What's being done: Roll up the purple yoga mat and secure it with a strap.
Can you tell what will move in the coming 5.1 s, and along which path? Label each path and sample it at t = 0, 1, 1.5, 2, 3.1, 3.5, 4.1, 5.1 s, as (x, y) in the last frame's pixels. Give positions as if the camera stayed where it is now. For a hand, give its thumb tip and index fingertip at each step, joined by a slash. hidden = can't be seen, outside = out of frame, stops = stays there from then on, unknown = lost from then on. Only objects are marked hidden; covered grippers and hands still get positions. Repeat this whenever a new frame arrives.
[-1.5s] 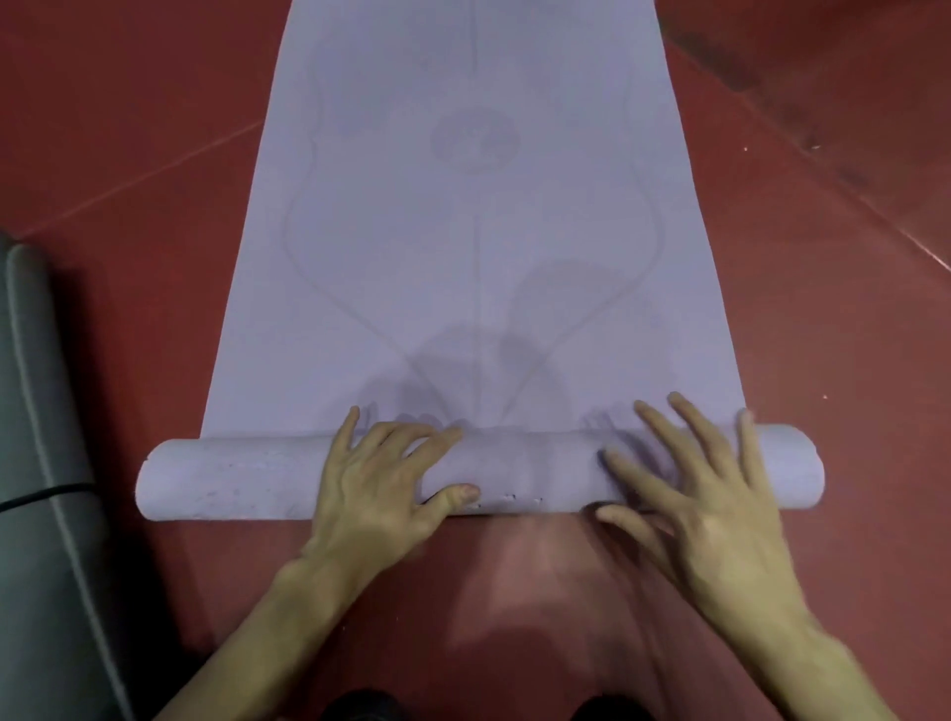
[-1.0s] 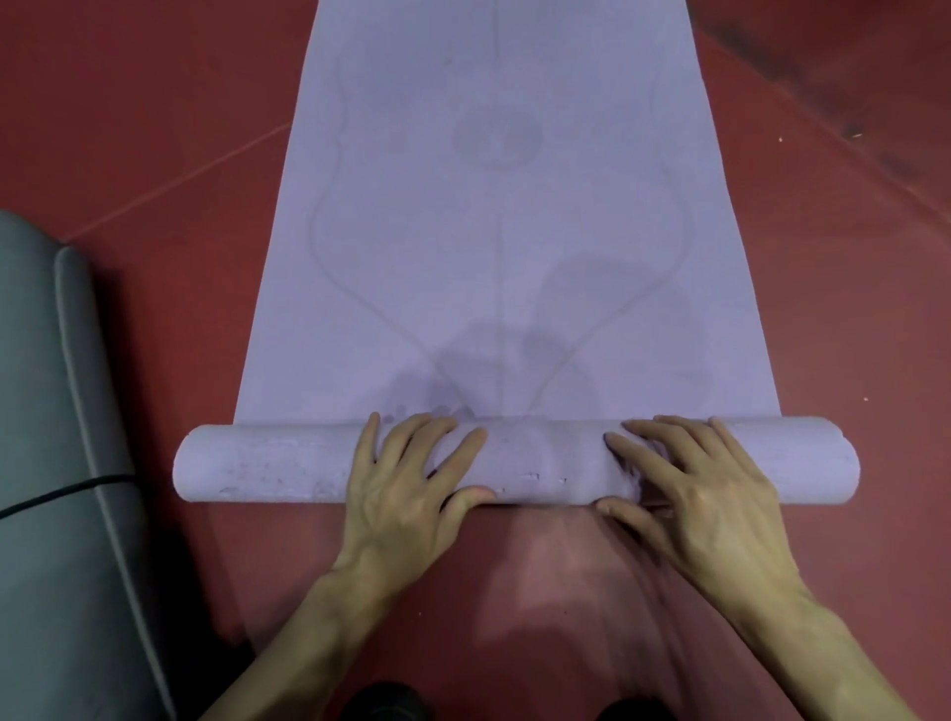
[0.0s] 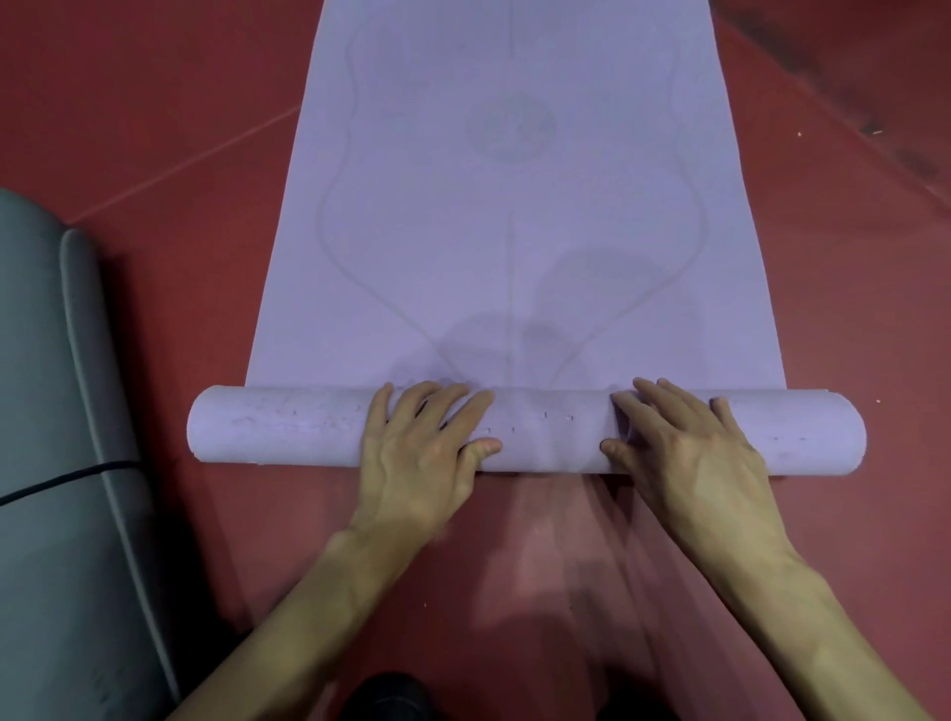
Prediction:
purple yoga mat: (519, 253) (521, 244) (531, 276) (534, 287) (526, 252) (532, 281) (532, 261) (537, 265)
left hand: (483, 430)/(473, 393) (490, 437)/(477, 392) (477, 500)/(473, 435) (487, 509)/(490, 441) (477, 478)/(471, 412) (497, 535)/(490, 443) (506, 469)/(485, 409) (503, 499)/(509, 404)
right hand: (610, 451)/(626, 409) (609, 462)/(609, 414) (604, 522)/(608, 429) (603, 537)/(602, 467) (563, 514)/(572, 421) (576, 554)/(571, 469) (583, 522)/(577, 423) (579, 524)/(576, 436)

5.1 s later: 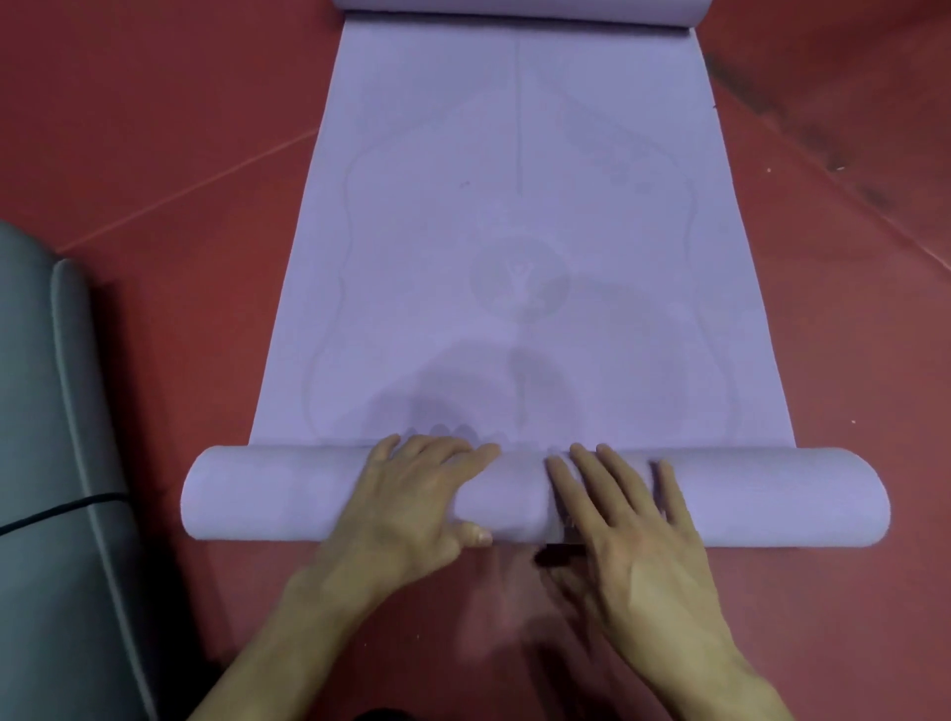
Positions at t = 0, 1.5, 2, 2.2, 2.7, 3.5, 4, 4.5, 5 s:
purple yoga mat: (526, 294) (538, 316) (543, 326) (539, 331) (537, 313) (536, 292) (536, 278) (540, 275) (573, 323)
left hand: (496, 525)/(500, 430) (505, 557)/(499, 456) (492, 550)/(489, 486) (488, 559)/(486, 483) (512, 526)/(485, 456) (505, 493)/(478, 428) (514, 469)/(480, 391) (460, 462)/(469, 371) (489, 574)/(495, 453)
right hand: (571, 549)/(566, 461) (554, 548)/(560, 474) (553, 561)/(556, 488) (539, 557)/(553, 488) (570, 510)/(570, 449) (546, 514)/(571, 420) (567, 469)/(587, 395) (570, 472)/(574, 391) (584, 568)/(593, 477)

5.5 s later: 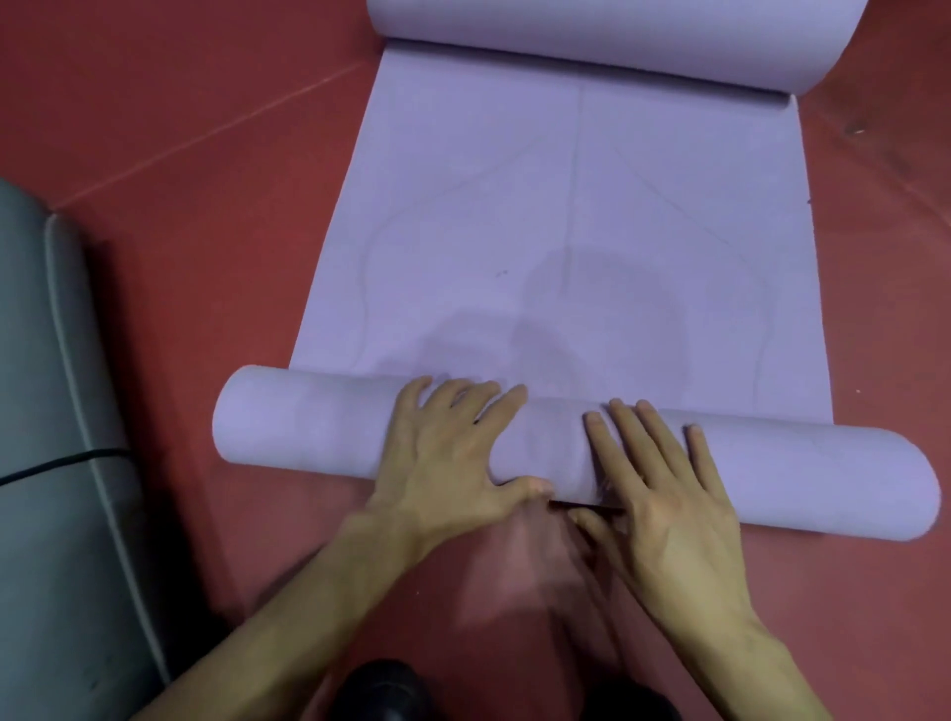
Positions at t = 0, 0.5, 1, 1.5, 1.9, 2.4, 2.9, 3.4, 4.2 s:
purple yoga mat: (580, 271) (580, 261) (580, 254) (594, 293) (601, 282) (601, 263) (601, 245) (602, 266) (649, 292)
left hand: (547, 479)/(512, 389) (537, 448)/(516, 372) (538, 444)/(504, 355) (556, 502)/(525, 412) (559, 479)/(527, 398) (553, 434)/(524, 374) (557, 408)/(514, 330) (525, 467)/(512, 377) (585, 454)/(555, 382)
right hand: (572, 497)/(603, 418) (567, 479)/(600, 398) (565, 460)/(594, 367) (594, 538)/(607, 428) (563, 512)/(599, 412) (581, 492)/(606, 392) (568, 465)/(601, 356) (581, 487)/(599, 398) (583, 528)/(650, 430)

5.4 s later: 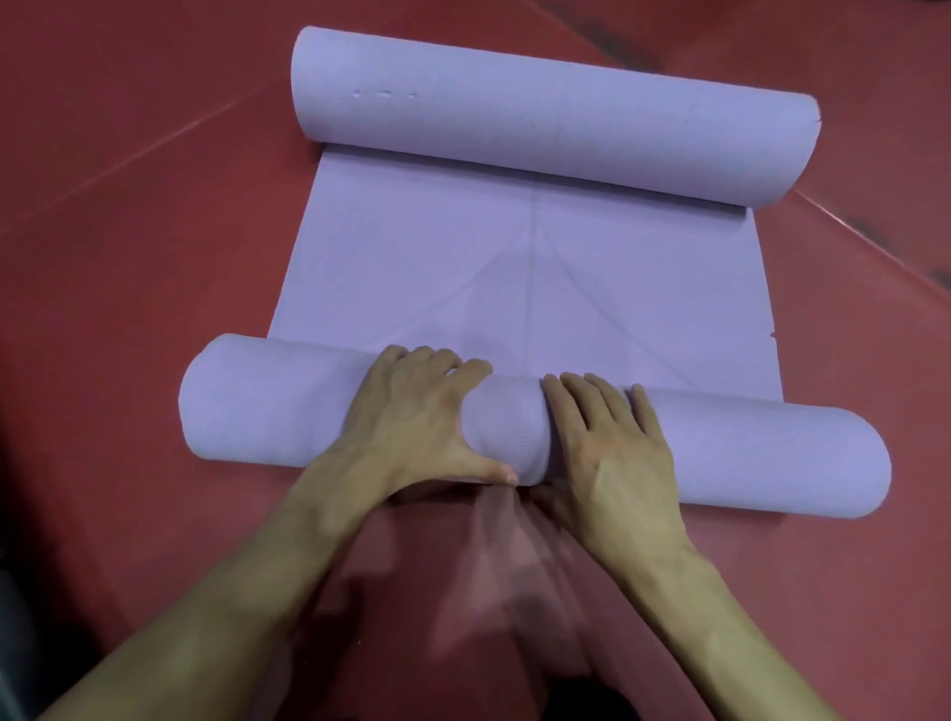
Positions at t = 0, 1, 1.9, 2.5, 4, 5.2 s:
purple yoga mat: (535, 285) (538, 324) (542, 289) (534, 277) (550, 408) (557, 360)
left hand: (518, 475)/(481, 373) (519, 523)/(484, 402) (503, 472)/(489, 367) (522, 428)/(505, 325) (545, 561)/(548, 422) (554, 466)/(517, 359)
right hand: (527, 484)/(559, 391) (513, 548)/(549, 426) (544, 484)/(572, 374) (537, 444)/(579, 345) (576, 599)/(587, 456) (562, 511)/(600, 385)

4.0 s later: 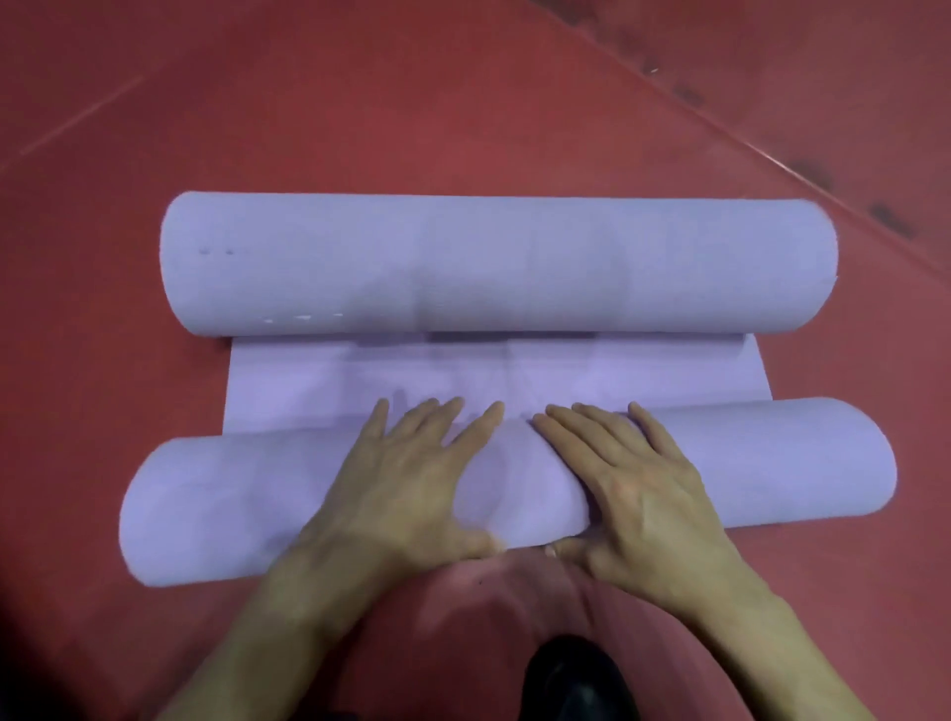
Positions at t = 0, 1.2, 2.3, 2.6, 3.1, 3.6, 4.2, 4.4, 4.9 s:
purple yoga mat: (502, 379) (505, 330) (513, 438) (508, 424) (514, 387) (509, 371) (503, 344) (502, 339) (494, 303)
left hand: (507, 532)/(500, 393) (508, 437)/(465, 333) (501, 644)/(473, 504) (511, 583)/(482, 435) (491, 470)/(427, 355) (460, 408)/(419, 360) (440, 333)/(412, 255) (437, 322)/(412, 250) (434, 292)/(405, 213)
right hand: (543, 564)/(543, 423) (524, 480)/(552, 351) (573, 598)/(548, 399) (542, 571)/(531, 375) (531, 469)/(554, 343) (499, 412)/(501, 336) (487, 361)/(508, 301) (471, 339)/(504, 274) (453, 282)/(490, 214)

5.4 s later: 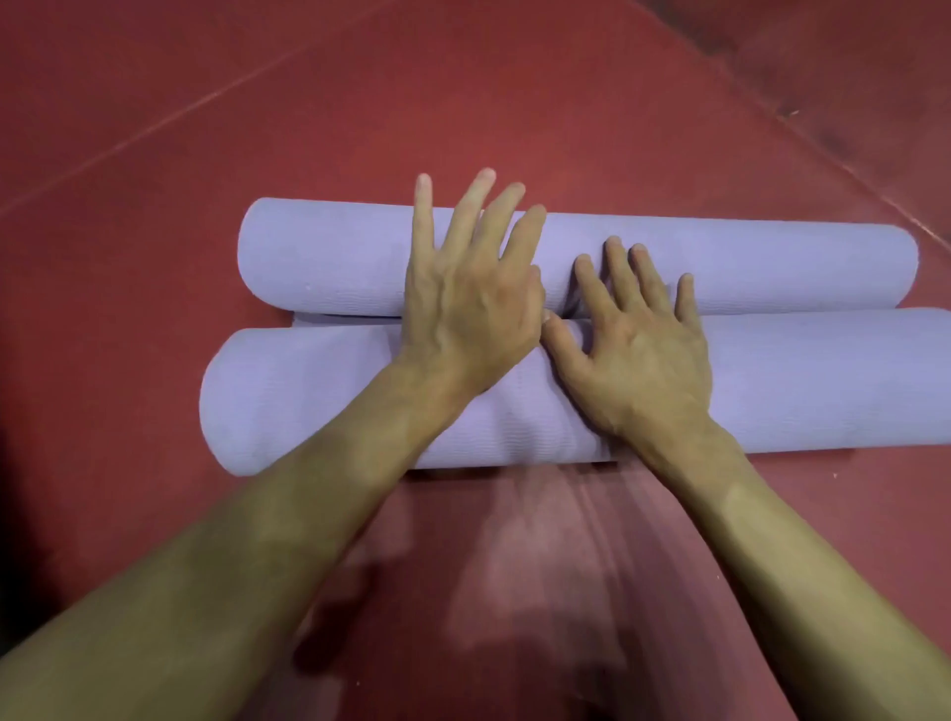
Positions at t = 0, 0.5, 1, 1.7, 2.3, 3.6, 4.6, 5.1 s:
purple yoga mat: (580, 339) (571, 317) (580, 331) (594, 337) (591, 332) (590, 321) (609, 343) (603, 316)
left hand: (514, 266)/(519, 211) (501, 271)/(494, 191) (514, 307)/(504, 246) (503, 317)/(497, 223) (509, 306)/(490, 215) (485, 275)/(498, 190) (513, 273)/(500, 243) (529, 254)/(484, 221)
right hand: (547, 313)/(588, 250) (549, 266)/(625, 194) (551, 296)/(608, 223) (556, 313)/(622, 237) (556, 310)/(594, 265) (547, 290)/(609, 196) (553, 297)/(587, 277) (540, 297)/(582, 228)

